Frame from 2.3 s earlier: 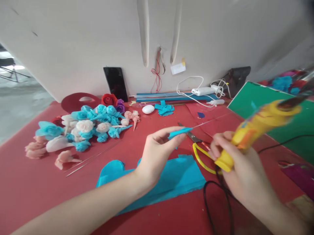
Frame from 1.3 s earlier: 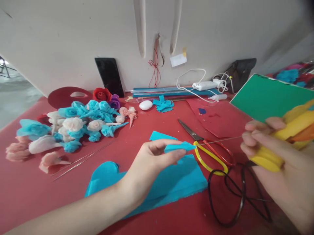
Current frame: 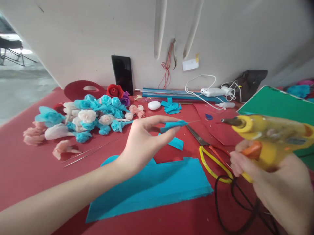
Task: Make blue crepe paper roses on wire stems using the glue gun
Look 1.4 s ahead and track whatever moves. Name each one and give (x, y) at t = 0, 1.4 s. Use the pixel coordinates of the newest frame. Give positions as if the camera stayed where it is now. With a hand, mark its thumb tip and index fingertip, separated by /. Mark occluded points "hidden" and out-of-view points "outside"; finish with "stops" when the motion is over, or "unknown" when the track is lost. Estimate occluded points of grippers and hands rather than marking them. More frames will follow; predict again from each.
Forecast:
yellow hot glue gun: (272, 136) (259, 145)
blue crepe paper rosebud on wire stem: (175, 125) (182, 132)
left hand: (180, 129)/(184, 124) (188, 134)/(193, 130)
right hand: (225, 156)/(235, 156) (223, 161)/(226, 159)

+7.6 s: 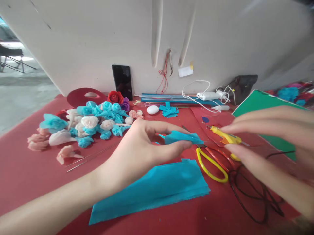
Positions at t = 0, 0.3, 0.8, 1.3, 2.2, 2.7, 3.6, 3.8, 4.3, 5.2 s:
blue crepe paper rosebud on wire stem: (183, 138) (183, 140) (184, 141) (183, 141) (185, 144) (187, 151) (188, 152) (187, 152) (186, 150) (183, 133)
left hand: (190, 145)/(200, 144) (189, 146)/(200, 145) (191, 147)/(202, 149) (189, 148)/(203, 149) (193, 154)/(200, 150) (191, 162)/(205, 158) (194, 161)/(197, 161) (191, 163)/(201, 150) (191, 160)/(198, 139) (184, 138)/(187, 133)
right hand: (232, 145)/(224, 136) (202, 149)/(202, 142) (198, 150)/(197, 143) (201, 146)/(200, 144) (206, 138)/(204, 147) (196, 161)/(193, 169) (192, 165)/(197, 173) (191, 165)/(190, 172) (189, 161)/(191, 172) (184, 147)/(184, 149)

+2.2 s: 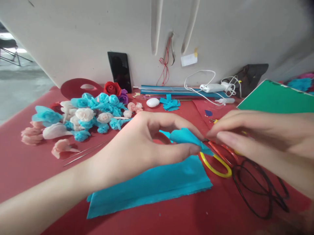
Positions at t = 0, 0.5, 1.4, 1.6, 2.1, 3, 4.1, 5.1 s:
blue crepe paper rosebud on wire stem: (189, 138) (191, 146) (192, 147) (191, 147) (189, 144) (186, 126) (194, 125) (187, 115)
left hand: (198, 150)/(207, 145) (196, 159)/(214, 154) (199, 158)/(203, 158) (196, 160)/(208, 145) (196, 156)/(204, 132) (187, 131)/(191, 126) (196, 140)/(196, 134) (187, 129)/(192, 125)
right hand: (214, 132)/(211, 141) (201, 158)/(198, 166) (197, 162)/(203, 171) (195, 161)/(193, 169) (192, 157)/(194, 169) (187, 142)/(187, 143) (186, 141)/(189, 135) (180, 139)/(181, 143)

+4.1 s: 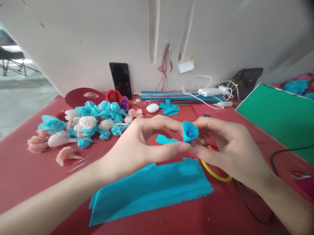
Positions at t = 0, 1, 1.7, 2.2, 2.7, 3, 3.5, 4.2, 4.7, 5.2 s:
blue crepe paper rosebud on wire stem: (190, 132) (183, 123) (195, 153) (199, 108) (163, 153) (162, 153) (162, 154) (195, 153) (231, 133) (227, 151)
round blue crepe paper petal: (148, 163) (148, 163) (148, 163) (148, 163) (148, 163) (149, 165) (149, 166) (148, 152) hidden hidden
left hand: (192, 147)/(192, 141) (183, 136)/(187, 133) (184, 145)/(195, 135) (159, 134)/(160, 140) (144, 164)/(152, 161) (145, 163)/(148, 167) (143, 165)/(147, 170) (141, 140)/(144, 145) (188, 142)/(194, 118) (184, 134)/(204, 131)
right hand: (184, 146)/(186, 141) (178, 145)/(179, 148) (187, 137)/(182, 144) (180, 130)/(181, 137) (159, 177)/(165, 180) (160, 177)/(166, 180) (159, 178)/(165, 181) (177, 171)/(177, 180) (195, 166)/(198, 178) (195, 161)/(189, 173)

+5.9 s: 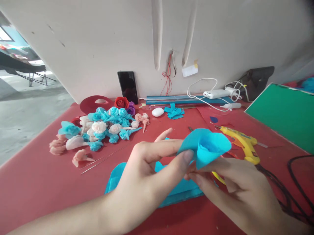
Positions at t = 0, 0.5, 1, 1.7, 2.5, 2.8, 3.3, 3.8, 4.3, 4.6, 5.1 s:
blue crepe paper rosebud on wire stem: (212, 148) (209, 147) (205, 144) (201, 147) (197, 148) (194, 148) (198, 153) (213, 163) (211, 167) (209, 164) (207, 163)
round blue crepe paper petal: (192, 142) (191, 141) (189, 137) (191, 137) (200, 137) (205, 141) (215, 146) (221, 145) hidden hidden (222, 150)
left hand: (195, 154)/(223, 150) (193, 158)/(220, 152) (185, 147)/(197, 159) (186, 152)/(193, 171) (199, 164)/(210, 168) (197, 161)/(201, 172) (199, 171)/(214, 184) (189, 179)/(219, 163) (194, 199)/(225, 184) (206, 191)/(229, 186) (201, 193)/(209, 183)
right hand: (193, 174)/(190, 180) (191, 170)/(187, 176) (193, 169)/(187, 173) (194, 175)/(185, 170) (194, 172)/(187, 174) (194, 174)/(184, 163) (194, 175)/(206, 199) (201, 175)/(216, 207) (213, 192)/(216, 219) (210, 192)/(209, 220) (204, 194)/(211, 221)

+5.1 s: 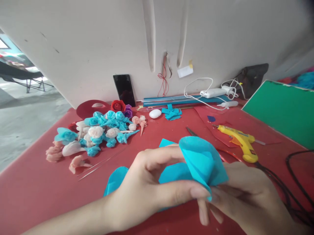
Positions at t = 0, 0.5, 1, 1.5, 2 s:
blue crepe paper rosebud on wire stem: (201, 166) (188, 158) (181, 160) (174, 179) (180, 185)
round blue crepe paper petal: (210, 154) (199, 151) (194, 153) (199, 166) (199, 172)
left hand: (195, 197)/(202, 187) (198, 180)/(197, 140) (195, 175)/(195, 140) (193, 185)/(206, 187) (195, 182)/(205, 190)
right hand: (197, 199)/(206, 226) (188, 188)/(211, 210) (192, 176)/(213, 201) (198, 180)/(224, 200) (205, 187)/(234, 206)

